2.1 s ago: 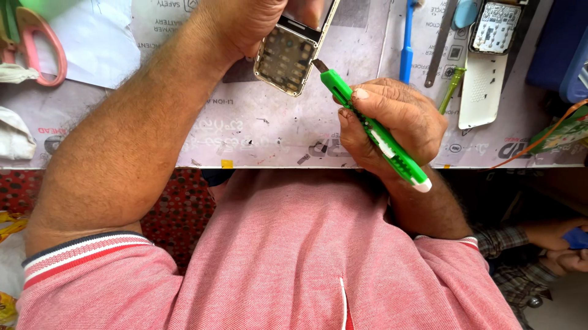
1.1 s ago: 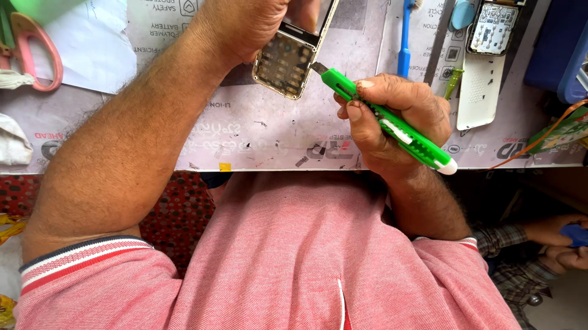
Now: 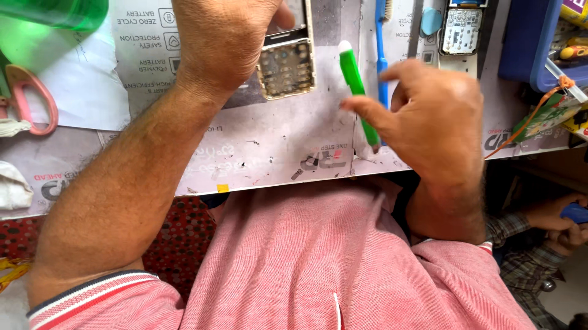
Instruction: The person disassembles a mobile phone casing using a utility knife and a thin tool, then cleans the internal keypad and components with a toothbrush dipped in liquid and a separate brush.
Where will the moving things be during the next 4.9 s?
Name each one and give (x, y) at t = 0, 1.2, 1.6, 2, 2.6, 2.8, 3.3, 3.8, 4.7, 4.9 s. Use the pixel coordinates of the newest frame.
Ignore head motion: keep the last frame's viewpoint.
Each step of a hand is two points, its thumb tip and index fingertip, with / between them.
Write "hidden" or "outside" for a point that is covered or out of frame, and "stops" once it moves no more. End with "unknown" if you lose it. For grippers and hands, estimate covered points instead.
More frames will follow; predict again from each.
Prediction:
phone front casing with keypad: hidden (310, 7) (305, 2) (308, 16) (311, 25) (313, 23) (316, 25) (311, 7) outside outside
green utility knife: (359, 96) (329, 106) stops
right hand: (347, 101)/(375, 88) (342, 57)/(343, 26) (338, 67)/(340, 18) (335, 67)/(340, 21) (334, 67)/(342, 19) (336, 66)/(345, 18) (336, 62)/(341, 19) (328, 64)/(338, 21) (341, 69)/(337, 29) (337, 63)/(338, 36)

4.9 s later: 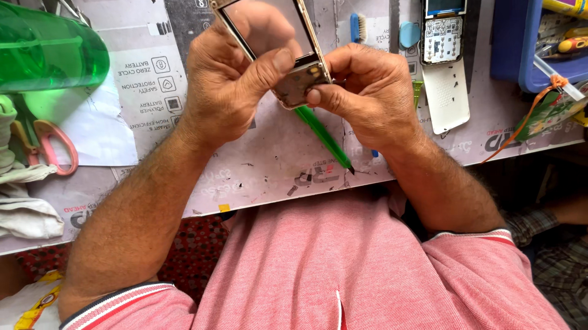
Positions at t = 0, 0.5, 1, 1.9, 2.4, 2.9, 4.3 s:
phone front casing with keypad: (279, 48) (280, 50) (259, 54) hidden hidden (237, 83) (258, 69)
green utility knife: (320, 131) (320, 131) (320, 131) (298, 130) (309, 91) (324, 38) (324, 38)
left hand: (290, 59)/(282, 40) (279, 53)/(277, 43) (280, 89)/outside unknown
right hand: (313, 98)/(312, 73) (310, 99)/(310, 77) (300, 81)/(311, 65) (308, 128)/(309, 115) (314, 127)/(317, 118) (307, 184)/(312, 173) (303, 96)/(299, 95)

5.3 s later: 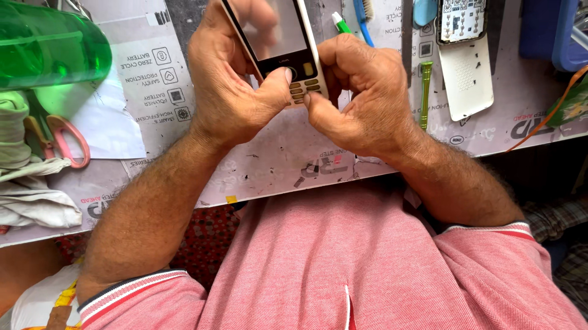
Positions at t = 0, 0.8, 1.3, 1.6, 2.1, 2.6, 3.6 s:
phone front casing with keypad: (278, 44) (278, 26) (275, 42) (277, 46) (284, 47) (287, 54) (284, 73)
left hand: (283, 72)/(266, 26) (259, 29)/outside (243, 33)/(308, 17) (250, 41)/(306, 9) (258, 37)/(310, 10) (270, 39)/(317, 22) (277, 39)/(324, 64)
right hand: (311, 91)/(313, 75) (285, 99)/(297, 53) (287, 94)/(287, 52) (285, 89)/(278, 56) (287, 93)/(278, 62) (282, 87)/(288, 71) (290, 77)/(289, 78)

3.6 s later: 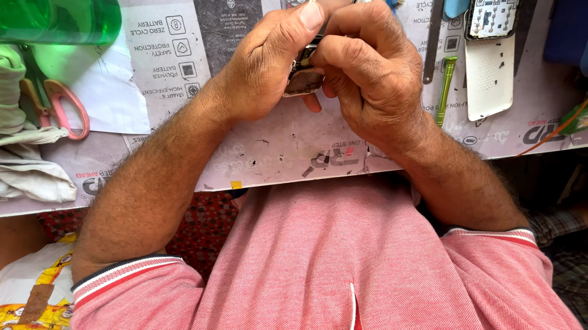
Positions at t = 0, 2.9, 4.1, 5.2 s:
phone front casing with keypad: (308, 50) (285, 28) (299, 10) (319, 15)
green utility knife: (365, 10) (365, 10) (384, 10) outside
left hand: (307, 10)/(349, 45) outside/(290, 20) (294, 1)/outside outside
right hand: (313, 55)/(313, 55) (502, 79)/(514, 69) (402, 73)/(427, 52) (425, 29)/outside

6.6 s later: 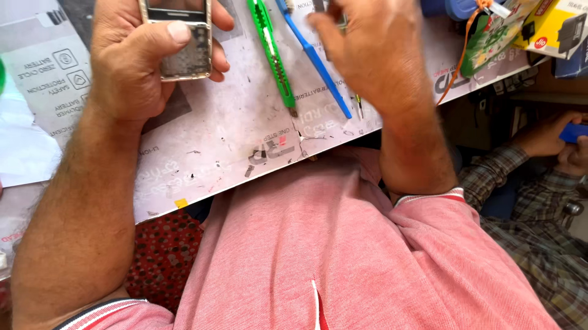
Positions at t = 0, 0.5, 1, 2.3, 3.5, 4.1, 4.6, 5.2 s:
phone front casing with keypad: (179, 26) (175, 30) (184, 33) (198, 43) (210, 42) stops
thin flat metal tool: hidden (299, 3) hidden (216, 16) (240, 24) (241, 23) (233, 21) (230, 27)
left hand: (175, 31)/(202, 14) outside/(195, 6) outside/(209, 9) (171, 21)/(236, 7) (193, 53)/(241, 17) (188, 49)/(242, 17) (191, 43)/(243, 20) (187, 40)/(237, 18)
right hand: (310, 24)/(324, 16) (313, 20)/(317, 6) outside/(320, 6) (251, 4)/(251, 7) (263, 15)/(256, 9) (266, 6)/(266, 14) (268, 1)/(270, 15) outside/(272, 27)

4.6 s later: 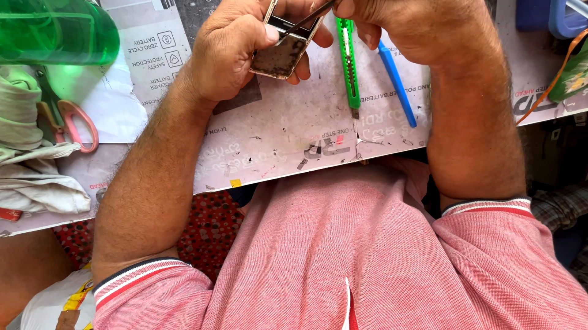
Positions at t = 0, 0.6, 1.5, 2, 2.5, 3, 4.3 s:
phone front casing with keypad: (287, 35) (285, 35) outside outside (268, 14) (268, 12) (277, 10)
thin flat metal tool: (310, 17) (306, 23) (288, 5) hidden hidden hidden hidden
left hand: (267, 39)/(319, 17) (264, 36)/(314, 14) (261, 19)/outside (276, 34)/outside (261, 31)/outside (267, 33)/(274, 4) (265, 16)/outside
right hand: outside/(348, 13) outside/(348, 26) (301, 8)/(305, 22) (287, 16)/(289, 37) (291, 13)/(285, 38) (285, 28)/(286, 33) (277, 22)/(290, 15)

